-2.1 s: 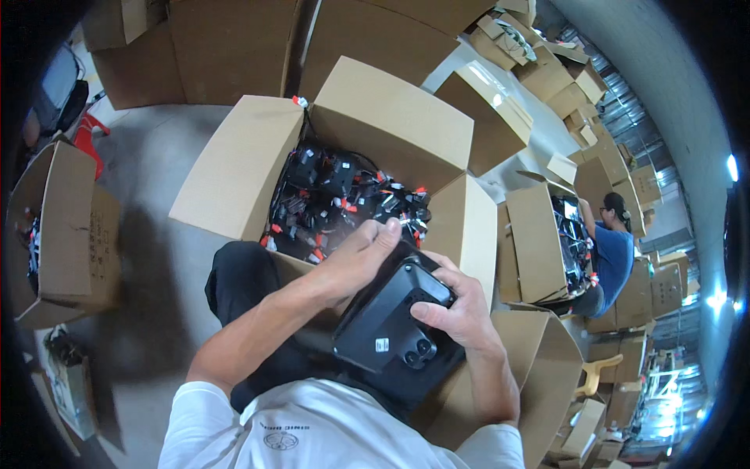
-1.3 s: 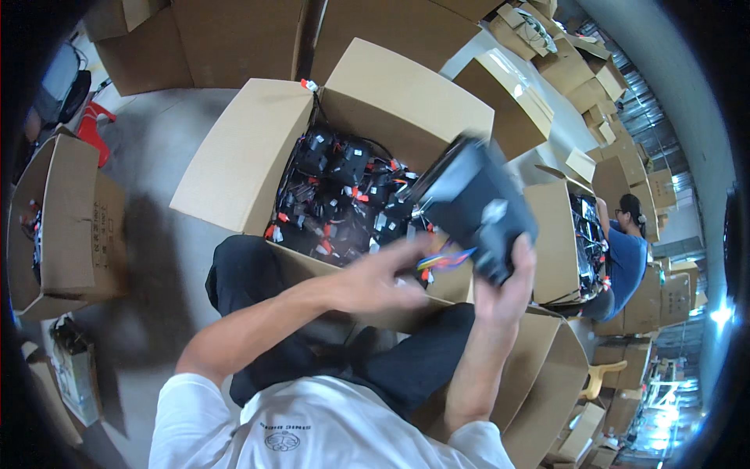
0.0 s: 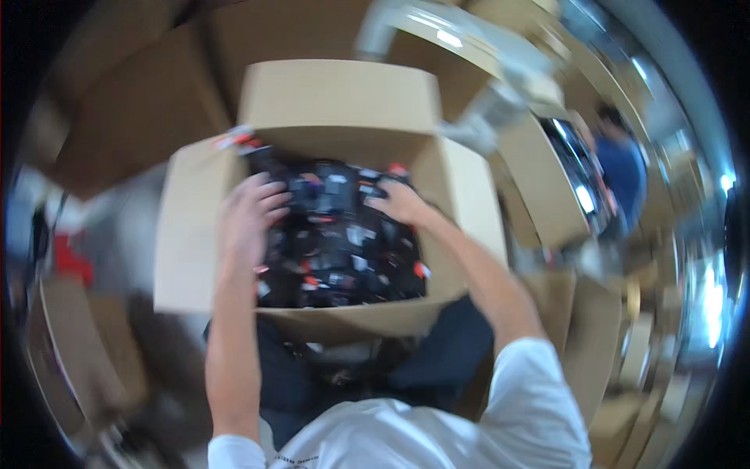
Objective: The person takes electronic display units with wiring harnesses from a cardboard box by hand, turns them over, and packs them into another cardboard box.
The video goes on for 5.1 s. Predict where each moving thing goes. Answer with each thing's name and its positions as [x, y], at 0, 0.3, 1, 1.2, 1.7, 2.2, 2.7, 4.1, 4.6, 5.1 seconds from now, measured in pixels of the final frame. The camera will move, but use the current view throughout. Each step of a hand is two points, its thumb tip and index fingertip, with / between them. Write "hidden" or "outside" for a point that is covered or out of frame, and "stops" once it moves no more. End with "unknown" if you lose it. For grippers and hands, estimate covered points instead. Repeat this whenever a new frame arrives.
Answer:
black display unit with wiring harness: hidden hidden [504, 390] [502, 387] [561, 370] [648, 327] [424, 316] [456, 250] [374, 174] [366, 187]
left hand: [253, 187]/[267, 176] [304, 229]/[305, 228] [384, 295]/[368, 304] [382, 294]/[364, 301] [385, 293]/[371, 294] [381, 300]/[374, 297] [394, 358]/[382, 322] [364, 356]/[369, 295] [255, 162]/[234, 154] [285, 185]/[267, 172]
right hand: [370, 203]/[377, 190] [609, 283]/[605, 270] [518, 400]/[516, 405] [522, 391]/[510, 394] [535, 389]/[544, 380] [660, 358]/[656, 343] [461, 337]/[452, 305] [458, 299]/[448, 272] [379, 176]/[370, 181] [365, 187]/[364, 196]

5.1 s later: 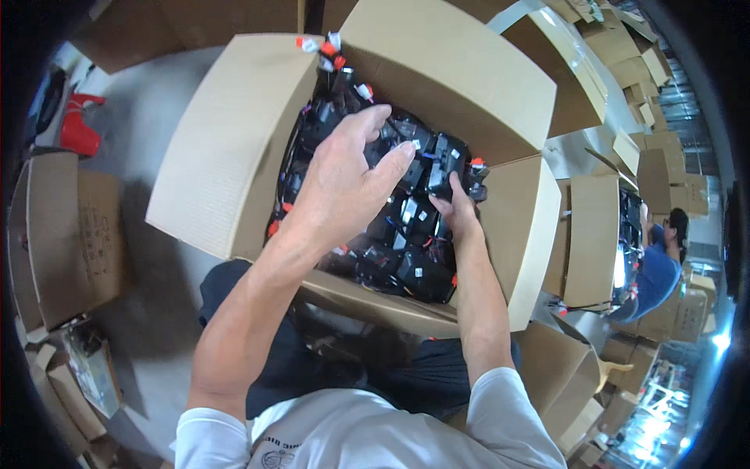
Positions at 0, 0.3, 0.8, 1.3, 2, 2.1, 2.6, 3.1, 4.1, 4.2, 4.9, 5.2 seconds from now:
black display unit with wiring harness: hidden hidden hidden [489, 429] [530, 464] outside outside [459, 421] [489, 414] [489, 416] [586, 248] [534, 179]
black display unit with wiring harness: hidden hidden hidden hidden [524, 460] [548, 465] [529, 416] [366, 297] [504, 399] [506, 399] [574, 240] [522, 174]
left hand: [407, 150]/[382, 114] [416, 188]/[403, 154] [422, 310]/[410, 303] [430, 308]/[408, 308] [422, 315]/[416, 301] [424, 315]/[418, 300] outside [378, 351]/[375, 310] [483, 411]/[485, 342] [476, 426]/[490, 358] [480, 344]/[480, 323] [445, 88]/[439, 86]
right hand: [454, 173]/[447, 179] [483, 202]/[493, 195] [566, 440]/[560, 436] [476, 428]/[498, 417] [552, 467]/[557, 460] outside/[575, 466] [550, 414]/[541, 393] [481, 418]/[471, 403] [496, 435]/[525, 388] [506, 431]/[531, 384] [611, 280]/[598, 257] [548, 196]/[538, 190]

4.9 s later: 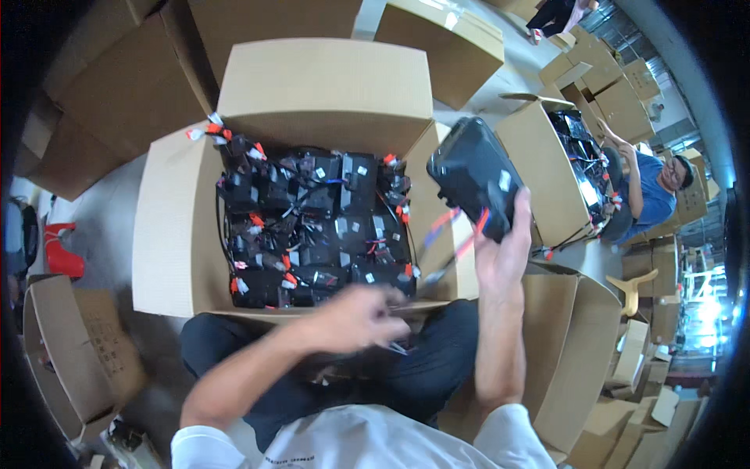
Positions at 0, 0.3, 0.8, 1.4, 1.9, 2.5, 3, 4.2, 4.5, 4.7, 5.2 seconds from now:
black display unit with wiring harness: [475, 178] [412, 145] [380, 175] hidden hidden hidden hidden hidden hidden hidden hidden
black display unit with wiring harness: [457, 178] [399, 147] [372, 176] hidden hidden hidden hidden hidden hidden hidden hidden
black display unit with wiring harness: hidden hidden hidden hidden hidden [556, 356] [640, 408] [460, 427] outside outside hidden
black display unit with wiring harness: hidden hidden hidden hidden hidden hidden hidden hidden [597, 385] [669, 413] hidden
left hand: [399, 321]/[400, 301] [239, 134]/[254, 128] [275, 196]/[268, 175] [360, 338]/[349, 313] [380, 347]/[364, 326] [374, 348]/[361, 311] [435, 356]/[443, 323] [379, 346]/[365, 319] [299, 344]/[300, 317] [336, 346]/[343, 318] [368, 413]/[435, 387]
right hand: [521, 193]/[497, 179] [432, 152]/[424, 153] [398, 177]/[390, 194] [522, 253]/[513, 240] [504, 362]/[527, 360] [554, 361]/[549, 363] [651, 409]/[648, 398] [524, 338]/[526, 336] [602, 389]/[608, 382] [657, 435]/[666, 426] outside

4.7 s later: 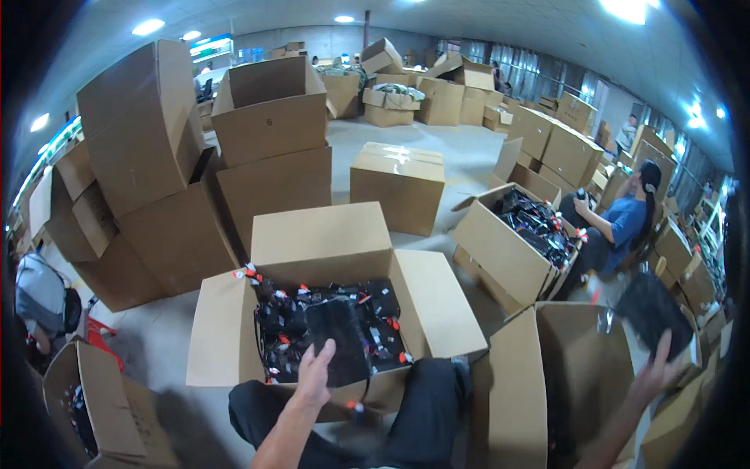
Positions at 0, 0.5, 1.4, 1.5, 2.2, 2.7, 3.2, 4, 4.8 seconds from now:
black display unit with wiring harness: [337, 341] [300, 356] [380, 349] [372, 362] [365, 296] [377, 311] [374, 301] hidden hidden
black display unit with wiring harness: [654, 314] [313, 347] [388, 352] [379, 364] [368, 295] [380, 309] [376, 301] hidden hidden
left hand: [328, 344]/[332, 336] [332, 335]/[368, 336] [357, 405]/[346, 386] [367, 421]/[356, 401] [372, 320]/[371, 321] [382, 326]/[372, 324] [349, 311]/[350, 287] [348, 223]/[342, 153] [201, 167]/[120, 8]
right hand: [661, 337]/[670, 326] [354, 409]/[351, 372] [378, 366]/[388, 343] [370, 379]/[374, 347] [392, 270]/[388, 256] [370, 328]/[366, 310] [358, 340]/[357, 324] [359, 348]/[361, 337] [378, 354]/[379, 345]

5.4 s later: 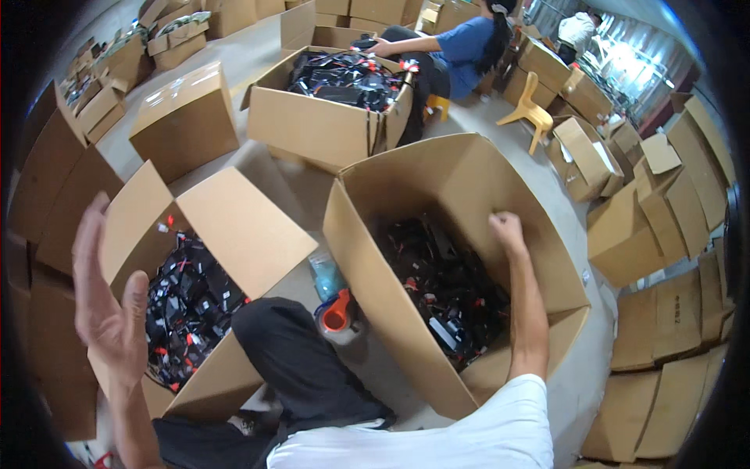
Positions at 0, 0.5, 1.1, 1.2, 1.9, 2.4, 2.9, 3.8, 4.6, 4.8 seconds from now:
black display unit with wiring harness: hidden [455, 270] [386, 129] [304, 118] [66, 378] [143, 412] [156, 401] [163, 403] [161, 403] [160, 396]
black display unit with wiring harness: hidden hidden [385, 180] [311, 179] [126, 397] [144, 418] [146, 398] [154, 407] [152, 403] [150, 392]
left hand: [135, 279]/[100, 222] [180, 348]/[165, 328] [215, 351]/[208, 326] [222, 357]/[210, 324] [130, 408]/[130, 386] [151, 437]/[156, 409] outside [188, 462]/[187, 462] outside outside
right hand: [489, 215]/[490, 222] [459, 272]/[463, 277] [481, 149]/[476, 180] [440, 122]/[435, 167] [66, 391]/[81, 392] [122, 398]/[122, 388] [149, 392]/[141, 370] [157, 401]/[149, 381] [157, 401]/[147, 379] [154, 387]/[146, 361]

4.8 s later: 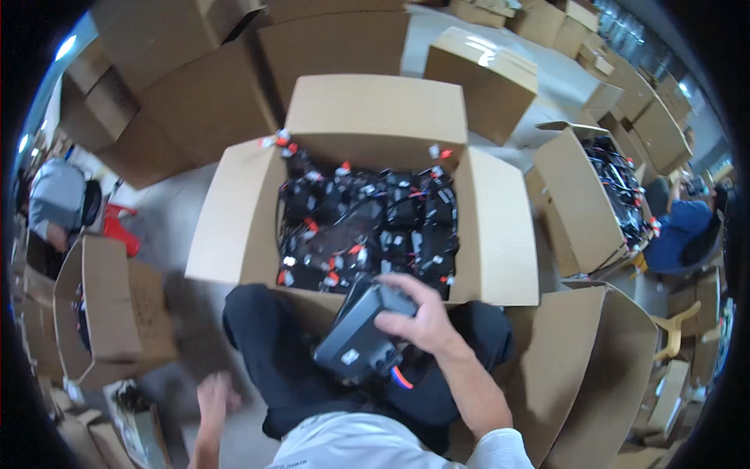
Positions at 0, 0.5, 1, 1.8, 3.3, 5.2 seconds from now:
black display unit with wiring harness: [367, 331] [374, 344] [357, 371] [353, 215] [404, 250] hidden
black display unit with wiring harness: [354, 314] [363, 330] [346, 361] [344, 220] [399, 247] hidden
left hand: [226, 382]/[234, 387] [338, 335]/[348, 330] [340, 367]/[340, 356] [355, 227]/[356, 225] [396, 249]/[391, 240] [490, 331]/[497, 311]
right hand: [377, 322]/[380, 283] [398, 315]/[401, 305] [368, 331]/[369, 336] [482, 214]/[485, 197] [643, 337]/[649, 325] [676, 412]/[701, 355]

